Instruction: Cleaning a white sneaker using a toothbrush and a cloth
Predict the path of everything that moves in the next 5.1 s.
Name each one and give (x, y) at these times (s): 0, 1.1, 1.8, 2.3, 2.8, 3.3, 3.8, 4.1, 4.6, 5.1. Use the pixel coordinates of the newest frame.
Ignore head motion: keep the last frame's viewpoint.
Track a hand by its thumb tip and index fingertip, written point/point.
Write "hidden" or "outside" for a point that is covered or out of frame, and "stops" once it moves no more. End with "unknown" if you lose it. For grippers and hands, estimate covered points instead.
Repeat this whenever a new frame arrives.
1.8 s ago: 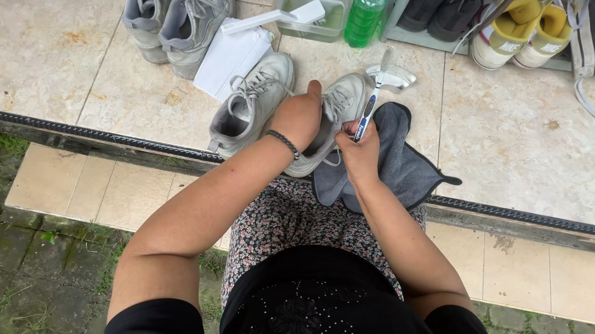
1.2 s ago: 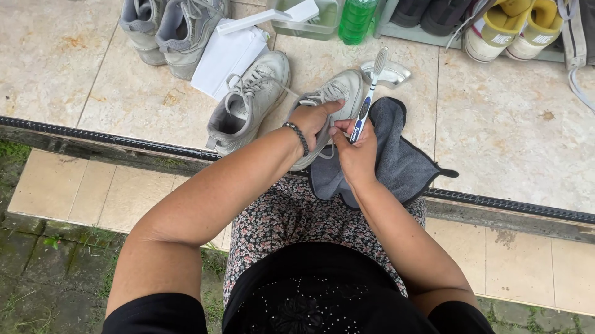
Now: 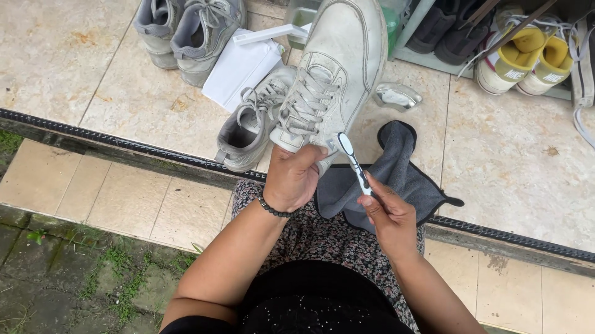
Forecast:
white sneaker: (330, 83) (335, 130) (333, 129) (339, 123) (336, 129) (338, 135) (343, 131) (338, 129) (350, 129) (359, 119)
blue and white toothbrush: (357, 169) (415, 103) (421, 110) (414, 104) (412, 104) (413, 104) (417, 106) (428, 106) (374, 149) (374, 161)
left hand: (324, 154)/(318, 118) (320, 147)/(309, 130) (309, 142)/(317, 121) (312, 141)/(315, 113) (311, 143)/(318, 115) (319, 145)/(315, 121) (322, 143)/(319, 118) (315, 140)/(312, 115) (330, 164)/(319, 125) (331, 166)/(323, 115)
right hand: (363, 197)/(367, 175) (428, 122)/(427, 110) (434, 126)/(430, 116) (428, 119)/(427, 110) (429, 120)/(427, 111) (430, 120)/(427, 113) (431, 123)/(429, 116) (441, 120)/(436, 114) (392, 169)/(387, 158) (383, 180)/(384, 168)

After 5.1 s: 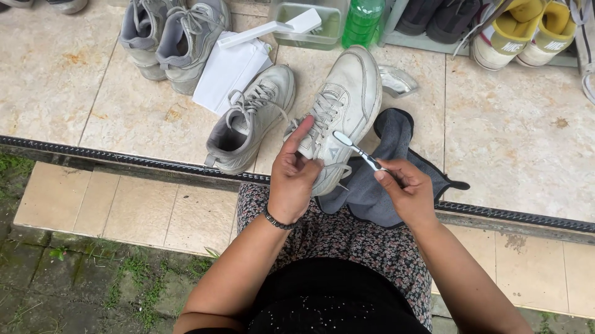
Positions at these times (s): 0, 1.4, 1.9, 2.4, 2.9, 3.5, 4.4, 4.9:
white sneaker: (342, 116) (328, 98) (339, 104) (331, 102) (350, 115) (316, 105) (325, 114) (333, 114)
blue and white toothbrush: (365, 156) (350, 171) (345, 167) (350, 173) (343, 161) (351, 184) (334, 184) (337, 177)
left hand: (320, 165)/(306, 116) (295, 158)/(290, 117) (308, 170)/(300, 119) (301, 161)/(291, 114) (306, 160)/(298, 118) (305, 153)/(274, 116) (286, 161)/(283, 130) (297, 166)/(302, 133)
right hand: (377, 174)/(376, 162) (362, 194)/(361, 182) (354, 188)/(354, 175) (359, 195)/(359, 179) (350, 185)/(350, 169) (361, 210)/(362, 186) (344, 211)/(343, 187) (346, 201)/(345, 178)

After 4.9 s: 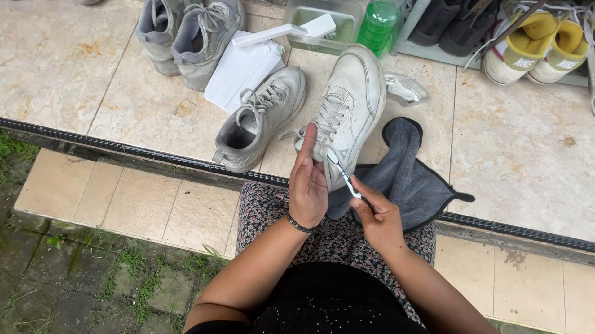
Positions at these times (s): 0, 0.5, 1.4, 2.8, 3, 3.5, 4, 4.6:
white sneaker: (346, 113) (347, 113) (344, 113) (348, 112) (346, 106) (352, 102) (357, 103) (350, 107)
blue and white toothbrush: (345, 177) (342, 174) (346, 174) (355, 162) (352, 158) (357, 158) (358, 142) (356, 153)
left hand: (308, 161)/(315, 131) (300, 155)/(303, 124) (299, 151)/(303, 121) (309, 145)/(302, 115) (307, 141)/(299, 113) (314, 137)/(305, 106) (316, 139)/(310, 109) (307, 147)/(300, 119)
right hand: (352, 201)/(353, 178) (349, 201)/(351, 177) (352, 198)/(354, 176) (362, 188)/(362, 165) (358, 183)/(360, 159) (363, 184)/(364, 159) (363, 170)/(367, 146) (363, 180)/(366, 157)

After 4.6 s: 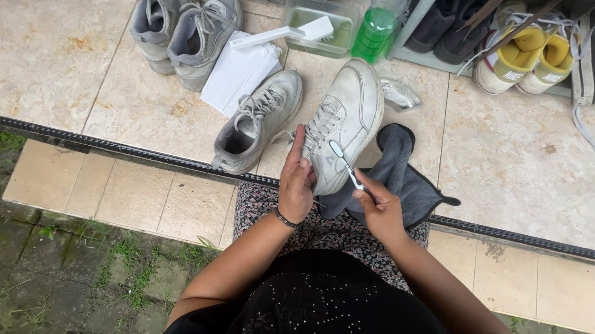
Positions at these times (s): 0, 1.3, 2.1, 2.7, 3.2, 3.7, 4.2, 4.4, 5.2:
white sneaker: (344, 125) (334, 122) (327, 124) (339, 124) (339, 135) (337, 126) (343, 128) (343, 129) (358, 126)
blue and white toothbrush: (349, 168) (349, 157) (339, 159) (355, 135) (351, 151) (350, 170) (350, 162) (348, 155) (361, 143)
left hand: (302, 164)/(295, 135) (299, 153)/(293, 121) (310, 147)/(297, 122) (323, 156)/(315, 133) (322, 158)/(312, 139) (323, 152)/(310, 133) (325, 156)/(314, 138) (327, 156)/(315, 139) (339, 152)/(326, 128)
right hand: (354, 194)/(358, 172) (353, 184)/(358, 161) (351, 185)/(349, 164) (360, 162)/(362, 142) (356, 180)/(358, 159) (355, 197)/(358, 176) (356, 190)/(357, 168) (354, 184)/(356, 163) (369, 173)/(371, 151)

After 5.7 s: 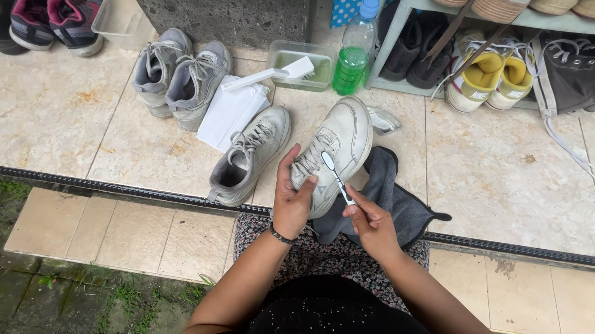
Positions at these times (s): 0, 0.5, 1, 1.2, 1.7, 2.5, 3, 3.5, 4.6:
white sneaker: (335, 153) (329, 154) (310, 139) (316, 146) (337, 164) (318, 156) (310, 145) (331, 153) (324, 153)
blue and white toothbrush: (339, 181) (345, 184) (335, 182) (332, 189) (333, 179) (334, 192) (350, 189) (339, 182) (340, 174)
left hand: (315, 176)/(296, 147) (318, 180)/(302, 148) (303, 173)/(276, 138) (305, 176)/(282, 143) (320, 177)/(307, 161) (302, 169)/(280, 152) (299, 162)/(278, 147) (316, 171)/(298, 156) (312, 166)/(292, 151)
right hand: (350, 207)/(348, 186) (355, 209)/(352, 188) (347, 206)/(344, 186) (344, 210)/(341, 192) (348, 203)/(345, 184) (348, 213)/(344, 196) (364, 212)/(361, 195) (353, 202)/(349, 186) (354, 195)/(351, 178)

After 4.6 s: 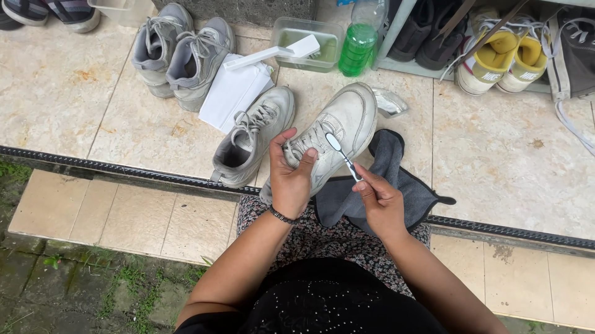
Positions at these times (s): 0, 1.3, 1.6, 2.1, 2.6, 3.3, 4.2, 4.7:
white sneaker: (330, 137) (336, 137) (336, 139) (331, 135) (328, 129) (335, 140) (333, 139) (325, 125)
blue and white toothbrush: (346, 160) (346, 167) (349, 165) (347, 158) (345, 157) (352, 145) (350, 150) (340, 173)
left hand: (317, 150)/(296, 134) (313, 147)/(296, 133) (312, 149)/(295, 133) (305, 148)/(291, 133) (301, 147)/(287, 137) (315, 156)/(302, 147) (312, 153)/(297, 146) (307, 142)/(288, 133)
right hand: (359, 181)/(357, 164) (359, 188)/(355, 172) (365, 186)/(361, 171) (363, 180)/(359, 165) (352, 184)/(352, 164) (358, 175)/(361, 154) (353, 180)/(356, 158) (346, 200)/(346, 177)

